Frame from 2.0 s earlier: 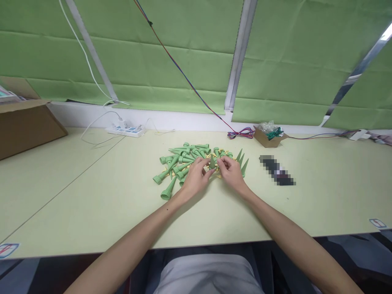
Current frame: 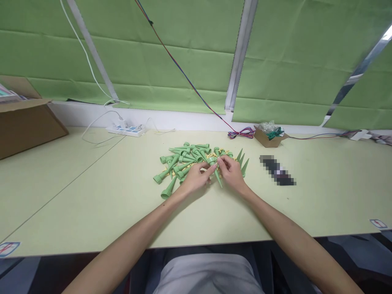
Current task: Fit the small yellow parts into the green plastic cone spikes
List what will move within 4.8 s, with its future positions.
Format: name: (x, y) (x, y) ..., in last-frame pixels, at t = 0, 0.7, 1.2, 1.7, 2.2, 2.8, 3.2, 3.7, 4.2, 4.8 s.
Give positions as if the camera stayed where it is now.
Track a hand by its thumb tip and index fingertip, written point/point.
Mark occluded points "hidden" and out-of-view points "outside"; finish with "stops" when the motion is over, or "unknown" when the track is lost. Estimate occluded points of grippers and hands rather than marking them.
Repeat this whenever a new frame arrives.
green plastic cone spike: (217, 174) (216, 173) (215, 172) (214, 164) stops
left hand: (219, 164)/(212, 175) (219, 164)/(211, 173) (218, 166)/(210, 173) (214, 169)/(214, 167) (212, 169)/(214, 161) (208, 163)/(208, 167) (211, 156)/(212, 176) stops

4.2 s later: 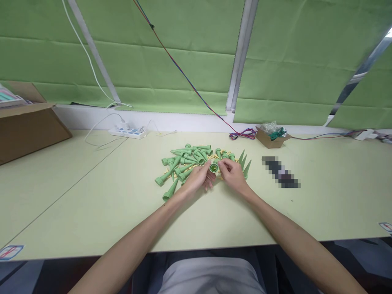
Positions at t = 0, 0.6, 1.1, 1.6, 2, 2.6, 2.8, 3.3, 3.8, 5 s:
green plastic cone spike: (214, 168) (215, 168) (215, 168) (216, 169) (217, 169) (214, 160) (215, 161) (216, 165) stops
left hand: (214, 157)/(216, 178) (214, 159)/(215, 178) (215, 159)/(215, 177) (216, 160)/(215, 175) (219, 165)/(216, 174) (217, 168)/(215, 164) (215, 169)/(215, 163) (215, 170)/(218, 165) (214, 158)/(215, 176) (217, 171)/(217, 167)

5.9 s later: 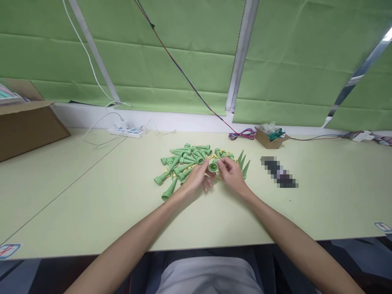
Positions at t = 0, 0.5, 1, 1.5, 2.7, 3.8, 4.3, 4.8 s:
green plastic cone spike: (213, 167) (214, 169) (213, 160) (216, 162) (216, 168) (218, 175) (218, 168) (218, 168)
left hand: (212, 157)/(214, 173) (216, 163)/(216, 173) (218, 168)/(212, 174) (215, 170)/(216, 167) (217, 161)/(215, 179) (222, 173)/(213, 177) (218, 174)/(216, 173) (215, 173)/(216, 170)

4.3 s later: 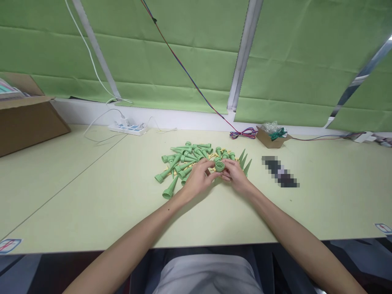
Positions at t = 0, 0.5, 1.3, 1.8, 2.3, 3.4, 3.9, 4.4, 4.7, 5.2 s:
green plastic cone spike: (219, 167) (219, 166) (217, 169) (216, 162) (215, 167) (217, 165) (217, 164) (212, 161) (214, 159) (216, 160)
left hand: (219, 173)/(217, 172) (216, 172)/(217, 169) (220, 160)/(216, 171) (219, 170)/(212, 174) (214, 170)/(218, 164) (219, 171)/(215, 171) (215, 163)/(212, 166) stops

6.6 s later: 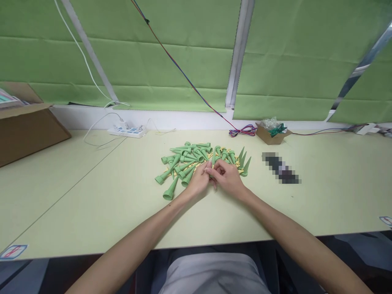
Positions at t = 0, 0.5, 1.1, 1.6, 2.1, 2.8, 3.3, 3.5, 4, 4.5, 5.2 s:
green plastic cone spike: (214, 161) (213, 161) (211, 167) (211, 176) (208, 178) (210, 178) (210, 179) (209, 177) (208, 175) stops
left hand: (215, 161)/(214, 172) (215, 161)/(213, 172) (213, 162)/(212, 169) (210, 176)/(211, 176) (208, 173)/(210, 170) (218, 181)/(216, 178) (215, 181)/(214, 183) (212, 177)/(212, 179) (210, 174)/(211, 174) (213, 173)/(214, 175) (211, 176)/(215, 168)
right hand: (205, 169)/(216, 175) (206, 169)/(217, 175) (214, 162)/(220, 172) (218, 159)/(223, 168) (220, 167)/(222, 172) (223, 173)/(223, 176) (220, 173)/(220, 176) (218, 170)/(218, 173) (216, 164)/(215, 168) stops

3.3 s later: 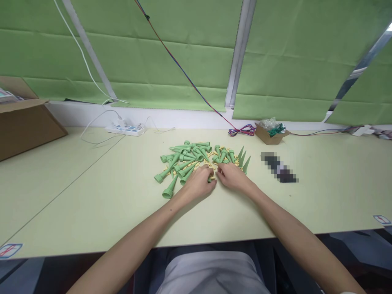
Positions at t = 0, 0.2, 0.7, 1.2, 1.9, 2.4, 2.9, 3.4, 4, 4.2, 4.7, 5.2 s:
green plastic cone spike: (209, 178) (208, 176) (208, 174) (208, 173) (208, 172) (209, 164) (211, 171) (211, 171) (211, 172) stops
left hand: (214, 180)/(213, 182) (212, 176)/(212, 178) (209, 174)/(211, 173) (212, 172)/(213, 174) (211, 176)/(214, 167) (215, 166)/(216, 161) (218, 159)/(212, 159) (217, 162)/(211, 157) (219, 164)/(212, 161) (220, 164)/(213, 160) (218, 166)/(210, 159) (221, 167)/(212, 161)
right hand: (219, 172)/(219, 175) (218, 169)/(217, 173) (216, 164)/(214, 167) (214, 166)/(213, 168) (214, 164)/(213, 166) (215, 158)/(217, 162) (214, 159)/(216, 162) (213, 161)/(215, 161) (213, 162)/(214, 163) (213, 162)/(214, 163) (213, 162)/(214, 163) (213, 161)/(218, 168)

